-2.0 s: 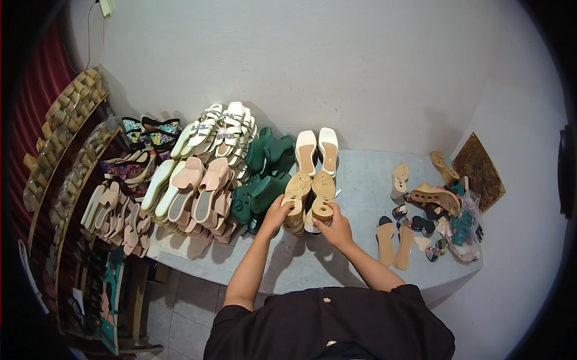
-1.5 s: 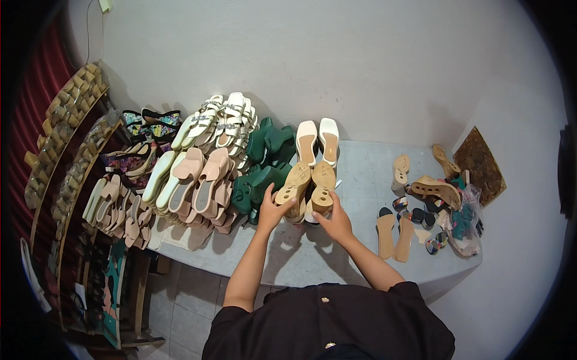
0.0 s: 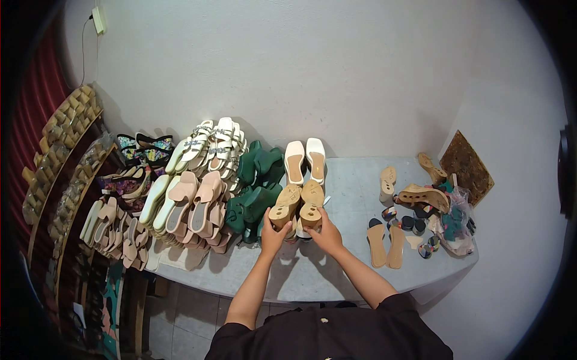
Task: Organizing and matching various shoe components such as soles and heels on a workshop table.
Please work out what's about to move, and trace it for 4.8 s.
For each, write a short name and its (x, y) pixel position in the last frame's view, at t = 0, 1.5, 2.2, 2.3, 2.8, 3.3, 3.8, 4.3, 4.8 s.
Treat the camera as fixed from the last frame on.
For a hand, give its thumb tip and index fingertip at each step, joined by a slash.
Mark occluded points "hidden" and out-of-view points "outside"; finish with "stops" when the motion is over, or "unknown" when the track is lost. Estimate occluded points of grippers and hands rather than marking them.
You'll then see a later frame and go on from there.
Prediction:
tan wooden wedge sole marked 20: (422, 197) (427, 192) (435, 187) (434, 190) (413, 200) (401, 203) (376, 210) (381, 208) (388, 221)
tan wooden wedge sole: (431, 167) (431, 167) (431, 167) (431, 167) (431, 167) (431, 167) (429, 165) (428, 166) (420, 173)
left hand: (291, 224)/(268, 209) (391, 232)/(388, 225) (420, 216)/(409, 199) (420, 221)/(411, 206) (402, 218)/(401, 213) (390, 212)/(387, 213) (359, 219)/(363, 220) (366, 224)/(369, 224) (377, 237)/(368, 233)
right hand: (306, 230)/(320, 208) (437, 205)/(440, 200) (428, 188)/(430, 185) (428, 190)/(429, 188) (436, 193)/(434, 195) (409, 219)/(403, 216) (428, 178)/(436, 170) (433, 167)/(442, 159) (425, 166)/(433, 149)

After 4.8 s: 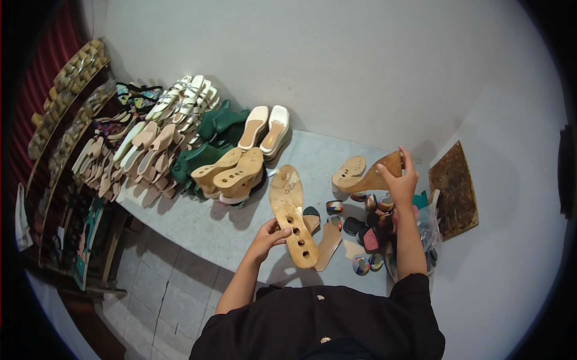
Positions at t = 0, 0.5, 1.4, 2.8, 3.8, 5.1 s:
tan wooden wedge sole marked 20: (292, 216) (211, 178) (160, 167) (178, 139) (257, 152) (241, 158)
tan wooden wedge sole: (375, 175) (318, 193) (229, 156) (190, 155) (214, 148) (216, 154)
left hand: (288, 229)/(289, 220) (197, 181)/(206, 175) (154, 181)/(164, 175) (173, 154)/(179, 143) (210, 176)/(211, 156) (208, 173)/(207, 155)
right hand: (382, 168)/(401, 150) (337, 201)/(351, 173) (254, 134)/(246, 118) (205, 113)/(213, 85) (265, 169)/(270, 164) (251, 167)/(265, 158)

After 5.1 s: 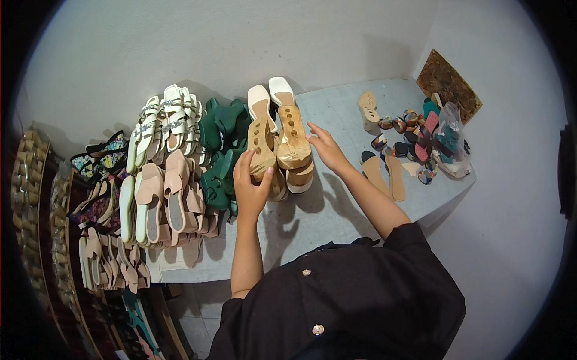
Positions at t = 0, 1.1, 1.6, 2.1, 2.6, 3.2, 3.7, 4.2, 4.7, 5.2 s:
pale cream wedge sole: (369, 110) (369, 110) (369, 110) (368, 109) (371, 103) (358, 153) (336, 216) (322, 227) (331, 240) (237, 157)
pink and purple floral wedge sole: hidden (452, 95) (448, 106) (438, 107) (440, 109) (419, 90) (367, 188) (358, 197) (371, 200) (367, 120)
left hand: (271, 170)/(257, 153) (358, 176)/(345, 159) (373, 144)/(359, 125) (371, 128)/(344, 122) (372, 129)/(354, 121) (366, 186)/(342, 179) (347, 236)/(325, 239) (338, 247)/(306, 248) (335, 269)/(306, 256) (258, 193)/(207, 180)
right hand: (307, 139)/(308, 126) (405, 143)/(411, 128) (452, 123)/(453, 121) (443, 130)/(445, 125) (447, 129)/(450, 123) (430, 120)/(435, 103) (377, 206)/(375, 187) (364, 226)/(368, 201) (379, 214)/(387, 199) (378, 144)/(396, 127)

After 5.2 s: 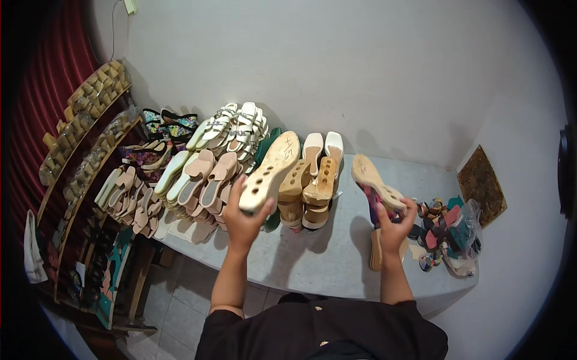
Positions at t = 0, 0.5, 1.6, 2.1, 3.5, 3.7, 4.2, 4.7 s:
pale cream wedge sole: (270, 171) (288, 157) (289, 164) (290, 165) stops
pink and purple floral wedge sole: (377, 185) (335, 157) (325, 164) stops
flat tan insole: (398, 251) (398, 251) (398, 251) (398, 251) (398, 251) (398, 250) (389, 252) (404, 262)
left hand: (272, 201)/(244, 177) (292, 168)/(272, 152) (297, 180)/(268, 160) (295, 182)/(268, 163) (307, 261)/(303, 247) (337, 266)/(339, 255) (371, 258)/(358, 245) (367, 267)/(365, 265)
right hand: (378, 208)/(399, 199) (329, 174)/(350, 170) (311, 180)/(333, 174) (307, 188)/(341, 170) (376, 264)/(388, 258) (390, 270)/(397, 266) (383, 265)/(395, 259) (405, 273)/(410, 266)

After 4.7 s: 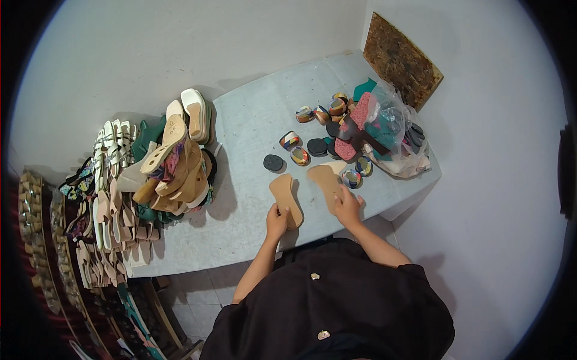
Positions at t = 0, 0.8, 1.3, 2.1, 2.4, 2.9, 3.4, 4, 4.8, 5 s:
tan wooden wedge sole: (147, 189) (147, 189) (147, 189) (143, 194) (153, 194) (148, 193) (144, 180) (155, 198) (158, 187) (158, 187)
pale cream wedge sole: (135, 174) (135, 174) (135, 174) (135, 174) (121, 191) (113, 167) (147, 156) (138, 172) (124, 179) (132, 172)
pink and purple floral wedge sole: (165, 147) (259, 142) (257, 136) stops
left hand: (288, 207)/(287, 204) (234, 181)/(201, 175) (239, 182)/(210, 169) (160, 208)/(143, 213) (167, 203)/(151, 207) (159, 199)/(148, 194) (163, 204)/(158, 194) (169, 203)/(155, 194) (136, 194)/(132, 174) (150, 184)/(136, 171)
right hand: (335, 198)/(339, 187) (265, 166)/(280, 136) (261, 158)/(270, 137) (154, 197)/(150, 172) (138, 194)/(125, 176) (129, 166)/(135, 155) (166, 170)/(179, 156) (156, 192)/(167, 179) (195, 156)/(204, 147) (198, 159)/(207, 151)

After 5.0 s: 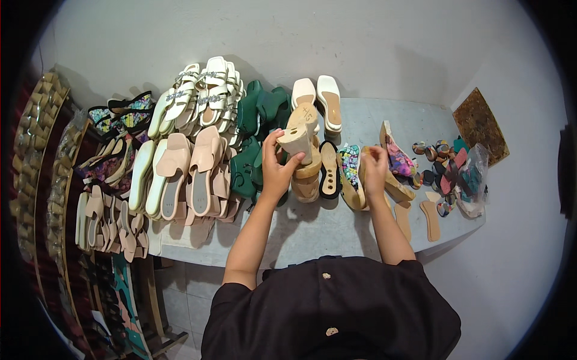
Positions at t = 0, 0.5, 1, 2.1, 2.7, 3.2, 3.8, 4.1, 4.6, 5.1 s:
blue floral wedge sole: (351, 170) (351, 170) (351, 170) (351, 170) (351, 170) (351, 170) (349, 167) (342, 160) (332, 163) (331, 164)
left hand: (300, 156)/(279, 132) (297, 162)/(277, 139) (302, 161)/(285, 138) (298, 163)/(279, 137) (305, 166)/(286, 142) (297, 188)/(264, 161) (336, 216)/(336, 196) (332, 215)/(326, 195) (331, 220)/(315, 199) (337, 220)/(327, 197)
right hand: (367, 153)/(373, 149) (317, 188)/(320, 171) (315, 183)/(315, 166) (316, 182)/(320, 168) (319, 185)/(324, 166) (338, 180)/(347, 161) (356, 198)/(362, 183) (342, 192)/(343, 176) (326, 201)/(326, 184) (335, 196)/(340, 168)

